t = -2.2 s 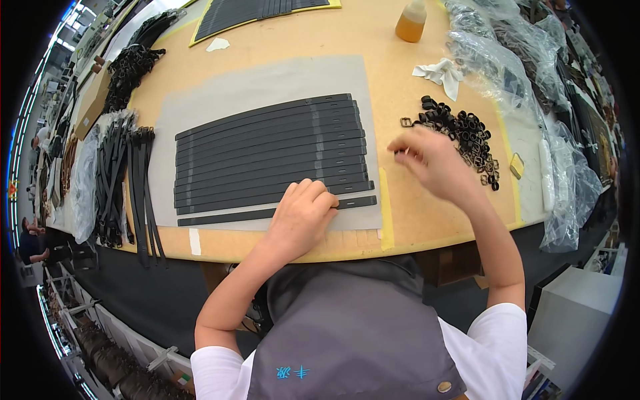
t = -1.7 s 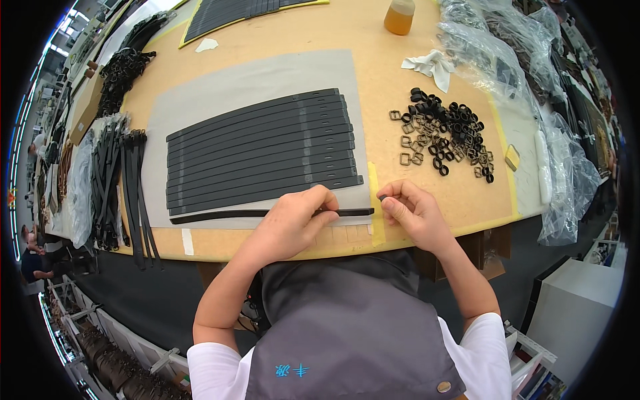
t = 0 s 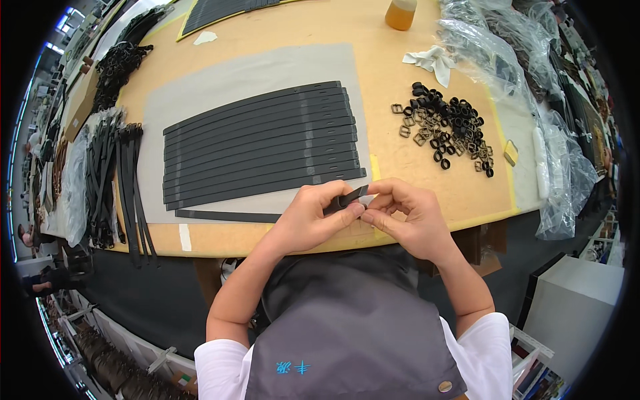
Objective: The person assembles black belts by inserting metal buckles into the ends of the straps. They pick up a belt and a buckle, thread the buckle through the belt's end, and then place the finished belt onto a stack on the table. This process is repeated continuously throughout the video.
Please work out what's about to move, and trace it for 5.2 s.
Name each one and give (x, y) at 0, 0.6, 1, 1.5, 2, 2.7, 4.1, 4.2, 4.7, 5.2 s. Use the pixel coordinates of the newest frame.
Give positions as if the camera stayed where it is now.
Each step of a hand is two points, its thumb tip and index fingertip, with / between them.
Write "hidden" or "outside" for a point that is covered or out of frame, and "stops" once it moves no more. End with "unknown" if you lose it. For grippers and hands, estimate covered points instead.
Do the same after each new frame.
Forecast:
black belt strap: (276, 217) (277, 217) (285, 215) (284, 221) (286, 224) (289, 219) (286, 228) stops
metal buckle: hidden (366, 200) (384, 192) (370, 206) (368, 217) (371, 212) (385, 215) stops
black keeper loop: (336, 204) (336, 202) (348, 201) (352, 210) (358, 218) (350, 213) (357, 221) stops
left hand: (359, 208)/(351, 207) (361, 202)/(353, 201) (366, 208)/(358, 193) (367, 219)/(359, 205) (363, 225)/(358, 214) (362, 222)/(357, 205) (351, 229)/(348, 214) stops
right hand: (368, 216)/(363, 197) (376, 198)/(366, 193) (402, 186)/(389, 185) (372, 215)/(371, 206) (370, 220)/(370, 208) (383, 201)/(378, 194) (363, 219)/(366, 226) stops

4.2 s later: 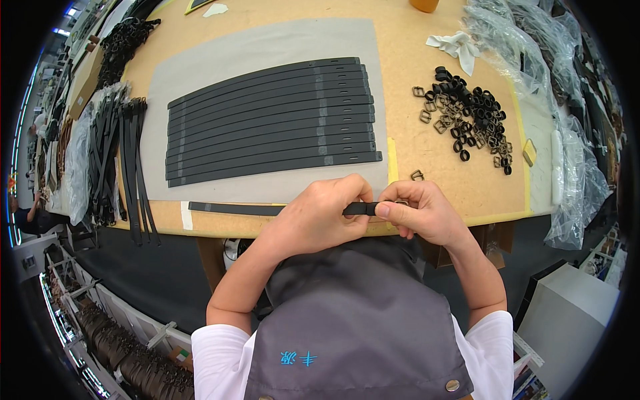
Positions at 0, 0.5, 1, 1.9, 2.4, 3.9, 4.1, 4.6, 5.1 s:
black belt strap: (273, 167) (273, 167) (273, 167) (273, 167) (273, 167) (273, 183) (275, 176) (294, 185) (295, 193)
metal buckle: (400, 205) (401, 204) (400, 206) (392, 227) (395, 232) (395, 189) stops
black keeper loop: (370, 209) (369, 209) (367, 210) hidden hidden (386, 190) stops
black keeper loop: (464, 155) (464, 155) (464, 155) (464, 155) (464, 155) (464, 155) (425, 187) (406, 178) (365, 184)
left hand: (362, 216)/(361, 200) (363, 215)/(362, 201) (365, 217)/(364, 202) (366, 239)/(372, 230) (359, 239)/(377, 219) (334, 175)/(334, 166) (335, 172)/(332, 165) (363, 195)/(363, 175) (366, 197)/(368, 173)
right hand: (377, 206)/(379, 215) (377, 206)/(379, 217) (375, 209)/(381, 217) (377, 233)/(378, 231) (371, 232)/(376, 233) (433, 177)/(430, 169) (430, 184)/(432, 178) (413, 180)/(410, 169) (434, 157)/(433, 152)

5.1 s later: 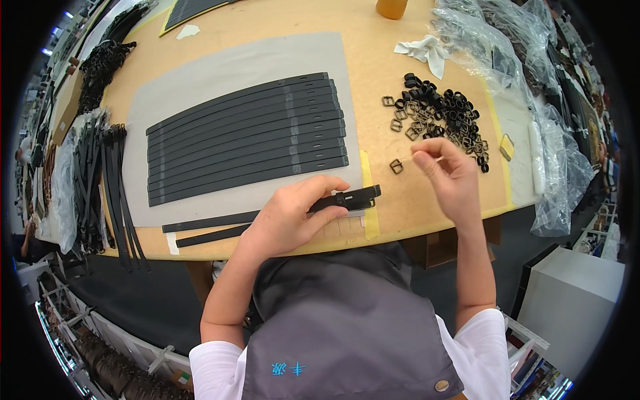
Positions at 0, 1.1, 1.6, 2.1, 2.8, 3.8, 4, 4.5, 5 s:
black belt strap: (272, 213) (267, 212) (264, 210) (265, 209) (262, 220) (266, 224) (270, 220) (273, 216) (264, 223)
metal buckle: (396, 166) (400, 161) (404, 161) (387, 180) (356, 212) hidden hidden (362, 206) (357, 214)
black keeper loop: (340, 199) (332, 194) (330, 192) (329, 193) (339, 212) (341, 216) (342, 213) (338, 209) (342, 212)
left hand: (342, 211)/(342, 188) (338, 208)/(335, 187) (336, 205)/(333, 185) (338, 206)/(333, 186) (344, 222)/(342, 205) (349, 225)/(342, 212) (349, 224)/(344, 207) (342, 218)/(338, 200) (343, 225)/(343, 210)
right hand: (408, 165)/(406, 160) (411, 156)/(414, 152) (404, 167)/(404, 156) (392, 180)/(388, 177) (365, 209)/(355, 209) (351, 215)/(359, 202) (350, 211)/(353, 196) (391, 178)/(373, 185) (355, 221)/(348, 204)

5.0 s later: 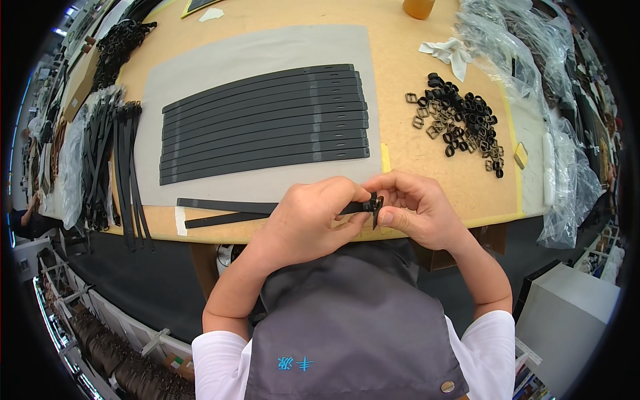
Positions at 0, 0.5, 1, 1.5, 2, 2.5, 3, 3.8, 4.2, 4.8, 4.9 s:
black belt strap: (281, 208) (285, 206) (285, 209) (285, 211) (285, 213) (285, 210) (290, 189) stops
metal buckle: (375, 206) (393, 200) (393, 201) (393, 200) (393, 202) hidden hidden (387, 181) stops
black keeper loop: (360, 202) (364, 206) (361, 205) (360, 206) (359, 208) hidden hidden (378, 182) stops
black keeper loop: hidden hidden hidden hidden hidden hidden hidden (416, 101) (416, 100) (410, 142) (408, 148)
left hand: (360, 215)/(362, 200) (353, 215)/(352, 197) (353, 213)/(351, 199) (353, 213)/(352, 198) (358, 217)/(355, 201) (359, 225)/(357, 213) (326, 197)/(327, 184) (314, 156)/(316, 144) (315, 154)/(317, 141) (323, 163)/(328, 155) (326, 163)/(333, 151)
right hand: (375, 211)/(367, 194) (370, 205)/(370, 205) (368, 204)/(369, 207) (367, 204)/(370, 206) (367, 206)/(372, 208) (356, 221)/(361, 222) (361, 191)/(378, 195) (419, 105)/(415, 96) (419, 102)/(420, 94) (409, 142)/(412, 136) (407, 150)/(412, 144)

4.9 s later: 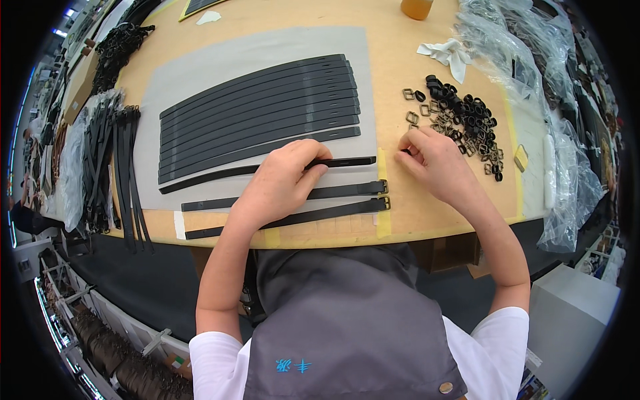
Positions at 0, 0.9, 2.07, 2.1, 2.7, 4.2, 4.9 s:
black belt strap: (266, 168) (274, 183) (271, 185) (271, 185) (269, 188) (270, 204) (274, 197)
metal buckle: (412, 118) (412, 118) (410, 117) (410, 117) (385, 176) (360, 191) (360, 189)
black keeper loop: (405, 152) (384, 167) (343, 172) (343, 172) (335, 178) (350, 196) (346, 192)
left hand: (321, 168)/(328, 156) (346, 182)/(347, 164) (343, 183)/(338, 166) (343, 183)/(339, 166) (344, 187)/(340, 173) (357, 204)/(352, 190) (353, 201)/(350, 184)
right hand: (404, 154)/(409, 148) (387, 168)/(379, 153) (420, 121)/(420, 115) (420, 121)/(419, 116) (399, 173)/(401, 171) (359, 195)/(373, 184) (370, 185)/(379, 173)

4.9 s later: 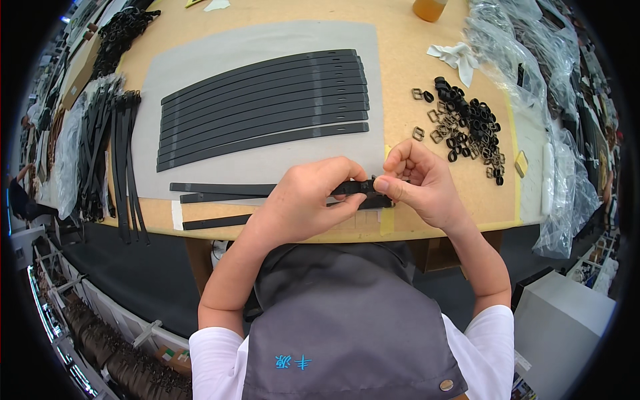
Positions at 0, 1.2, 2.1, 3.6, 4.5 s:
black belt strap: (282, 189) (279, 196) (278, 201) (275, 202) (280, 179)
metal buckle: (373, 185) (386, 192) hidden hidden (385, 171)
black keeper loop: (354, 187) (362, 202) (362, 201) hidden (376, 172)
left hand: (360, 197)/(358, 179) (358, 212)/(358, 194) (351, 207)/(351, 192) (353, 223)/(354, 210) (330, 175)/(329, 173)
right hand: (379, 182)/(387, 169) (369, 205)/(368, 202) (370, 202)/(374, 202) (361, 215)/(378, 222) (429, 96)/(436, 92)

